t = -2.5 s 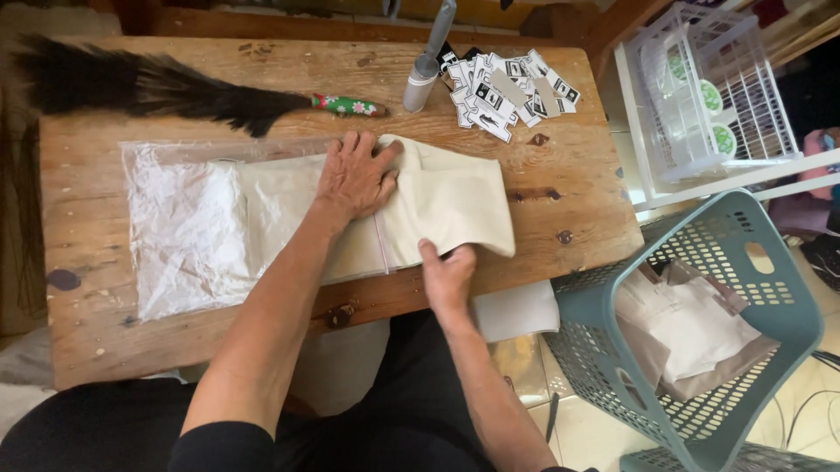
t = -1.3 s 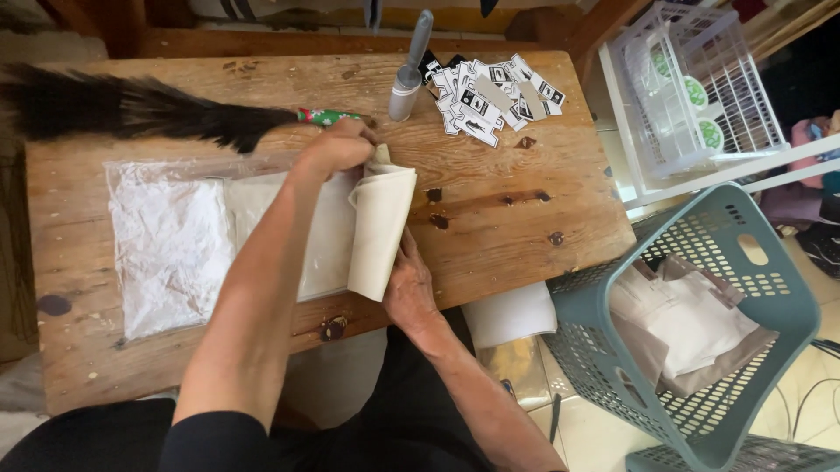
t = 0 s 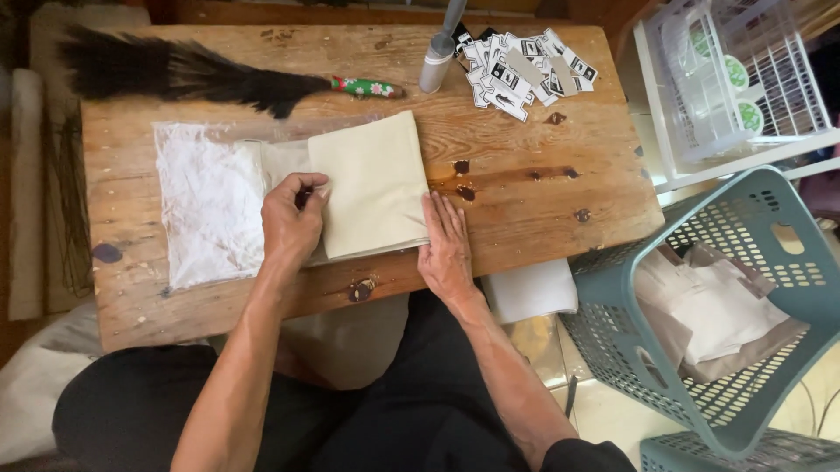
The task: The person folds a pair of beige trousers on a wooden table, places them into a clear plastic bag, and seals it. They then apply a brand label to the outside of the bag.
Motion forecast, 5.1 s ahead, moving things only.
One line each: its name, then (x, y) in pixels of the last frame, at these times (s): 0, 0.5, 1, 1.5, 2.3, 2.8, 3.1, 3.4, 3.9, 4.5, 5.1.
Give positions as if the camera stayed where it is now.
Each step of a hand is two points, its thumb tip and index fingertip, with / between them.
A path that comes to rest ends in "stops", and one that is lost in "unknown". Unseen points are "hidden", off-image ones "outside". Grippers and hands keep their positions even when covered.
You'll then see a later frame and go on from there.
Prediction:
beige trousers: (344, 191) (346, 190) (332, 198) (335, 193) (346, 197) (420, 189) (439, 183) stops
clear plastic zip bag: (269, 201) (269, 201) (269, 201) (269, 201) (278, 204) (229, 204) (219, 203) stops
left hand: (321, 193)/(324, 183) (320, 195)/(323, 186) (324, 199)/(322, 184) (322, 194)/(300, 165) (312, 202)/(276, 171) (267, 204)/(226, 176) (381, 214)/(376, 178) (444, 229)/(437, 197) (412, 217)/(408, 180) (385, 216)/(360, 179) (388, 218)/(360, 181)
right hand: (429, 242)/(424, 196) (404, 143)/(416, 112) (354, 154)/(388, 125) (338, 189)/(359, 147) (407, 164)/(415, 159) (493, 164)/(496, 171) (478, 171)/(498, 147) (473, 172)/(491, 152) (432, 178)/(449, 154) (434, 223)/(433, 220) (434, 217)/(432, 215)

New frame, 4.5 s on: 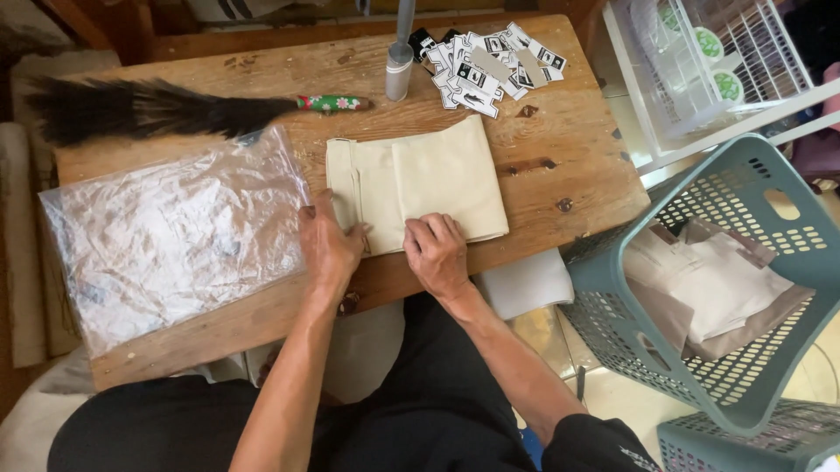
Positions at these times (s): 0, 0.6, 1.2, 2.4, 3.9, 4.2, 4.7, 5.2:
beige trousers: (415, 187) (415, 186) (381, 208) (378, 206) (373, 209) (374, 211) (414, 206) (403, 201)
left hand: (362, 226)/(333, 192) (364, 228)/(332, 194) (354, 229)/(350, 195) (396, 214)/(365, 176) (390, 210)/(361, 171) (388, 207)/(361, 170) (404, 237)/(378, 209) (307, 234)/(287, 209)
right hand: (410, 228)/(407, 225) (407, 222)/(405, 220) (352, 278)/(365, 254) (373, 280)/(376, 274) (405, 195)/(436, 164) (408, 211)/(439, 176) (425, 198)/(409, 174) (334, 185)/(368, 131)

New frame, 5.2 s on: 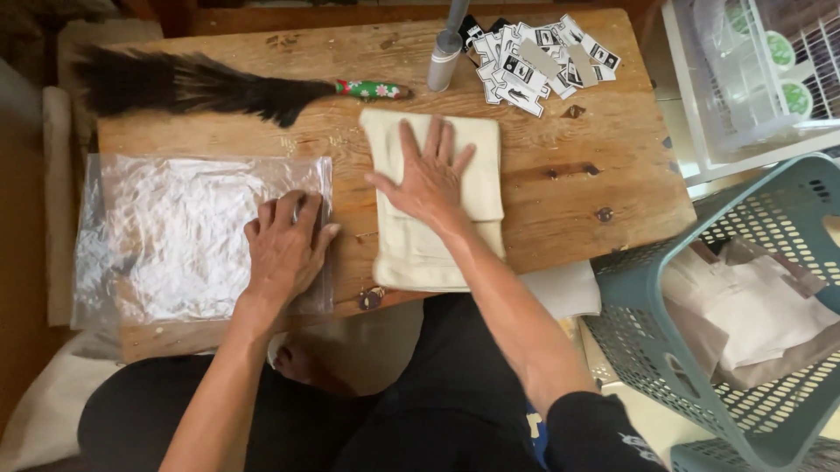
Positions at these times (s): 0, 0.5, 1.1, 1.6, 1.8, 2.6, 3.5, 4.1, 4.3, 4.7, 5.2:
beige trousers: (436, 201) (465, 229) (455, 246) (437, 238) (405, 244) (394, 202) stops
clear plastic zip bag: (205, 239) (193, 239) (195, 238) (188, 243) (181, 242) (172, 249) (175, 248) (173, 242) (176, 236) (186, 236) (194, 233)
left hand: (336, 227)/(317, 200) (328, 230)/(309, 204) (325, 221)/(318, 205) (322, 230)/(323, 218) (316, 226)/(315, 212) (320, 226)/(318, 215) (321, 258)/(315, 251) (319, 257)/(318, 244) (278, 273)/(262, 269) (308, 282)/(272, 284) (310, 276)/(277, 273)
right hand: (367, 179)/(405, 125) (395, 221)/(433, 180) (397, 314)/(349, 276) (375, 311)/(370, 256) (364, 318)/(338, 290) (358, 293)/(320, 241) (329, 291)/(339, 285) (316, 279)/(336, 273) (317, 282)/(320, 256) (322, 281)/(322, 273) (438, 196)/(462, 170)

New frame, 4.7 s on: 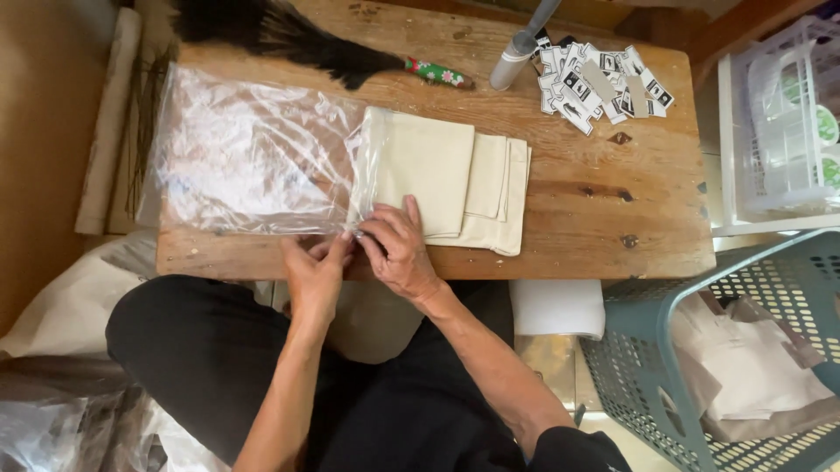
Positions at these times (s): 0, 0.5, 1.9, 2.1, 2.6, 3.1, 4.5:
beige trousers: (441, 181) (439, 181) (416, 182) (419, 182) (438, 195) (437, 191) (421, 193)
clear plastic zip bag: (262, 155) (265, 156) (256, 164) (261, 154) (284, 149) (292, 153) (282, 162)
left hand: (346, 234)/(309, 230) (349, 229)/(317, 221) (359, 241)/(342, 232) (359, 238)/(345, 233) (373, 238)/(358, 230) (373, 234)/(357, 232) (367, 237)/(365, 242)
right hand: (358, 236)/(360, 229) (483, 182)/(512, 162) (376, 129)/(365, 115) (381, 125)/(373, 115) (407, 131)/(402, 123) (424, 127)/(421, 112) (474, 195)/(505, 174)

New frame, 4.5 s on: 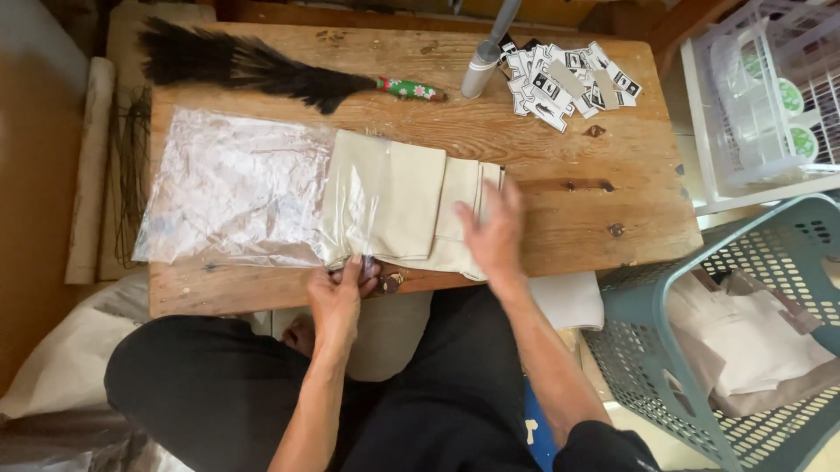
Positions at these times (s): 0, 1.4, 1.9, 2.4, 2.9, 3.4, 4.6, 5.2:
beige trousers: (411, 207) (411, 207) (394, 207) (395, 208) (376, 208) (362, 203) (336, 206) (419, 218)
clear plastic zip bag: (265, 193) (277, 210) (279, 179) (277, 179) (258, 183) (254, 189) (244, 212) (334, 209)
left hand: (357, 256)/(356, 261) (381, 269)/(378, 270) (354, 241)/(348, 246) (352, 245)/(338, 249) (346, 258)/(326, 250) (348, 264)/(332, 256) (349, 256)/(342, 267) (424, 281)/(409, 277)
right hand: (458, 204)/(485, 179) (388, 147)/(386, 147) (393, 142)/(386, 139) (401, 161)/(414, 134) (438, 215)/(466, 178) (426, 194)/(468, 153) (393, 191)/(422, 155) (480, 208)/(510, 191)

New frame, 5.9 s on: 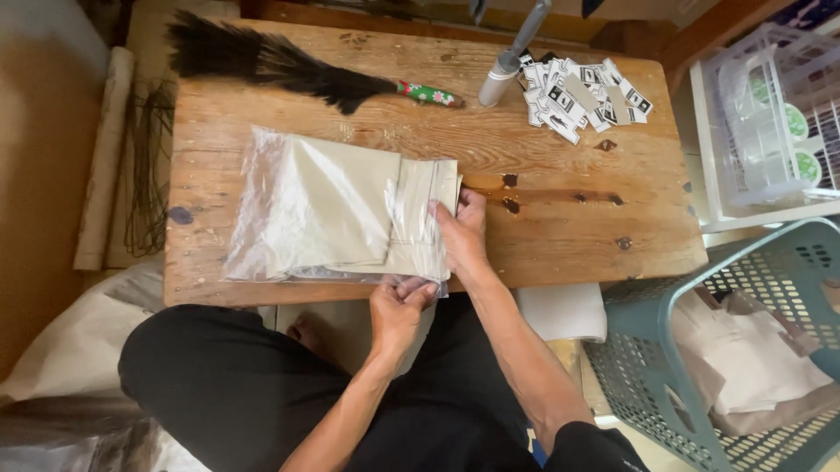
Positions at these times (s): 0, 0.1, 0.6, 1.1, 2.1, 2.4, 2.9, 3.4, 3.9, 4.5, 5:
beige trousers: (361, 212) (355, 213) (341, 210) (330, 211) (327, 215) (358, 212) (407, 217) (407, 201) (406, 158) (403, 160) (405, 166)
clear plastic zip bag: (344, 212) (340, 213) (341, 211) (338, 214) (337, 217) (367, 216) (409, 228) (409, 215) (407, 172) (404, 174) (406, 179)
left hand: (435, 286)/(419, 280) (434, 285)/(418, 280) (436, 286)/(418, 280) (435, 285)/(419, 282) (424, 282)/(419, 284) (436, 290)/(425, 285) (377, 323)/(356, 303) (371, 209)/(352, 187) (365, 181)/(363, 124) (417, 180)/(405, 140) (412, 135)/(398, 106)
right hand: (430, 200)/(454, 190) (423, 200)/(439, 194) (403, 202)/(408, 199) (409, 197)/(418, 202) (436, 186)/(427, 197) (463, 217)/(459, 217) (477, 322)/(474, 326) (449, 222)/(454, 193) (417, 213)/(446, 165) (414, 168)/(427, 139) (411, 141)/(422, 102)

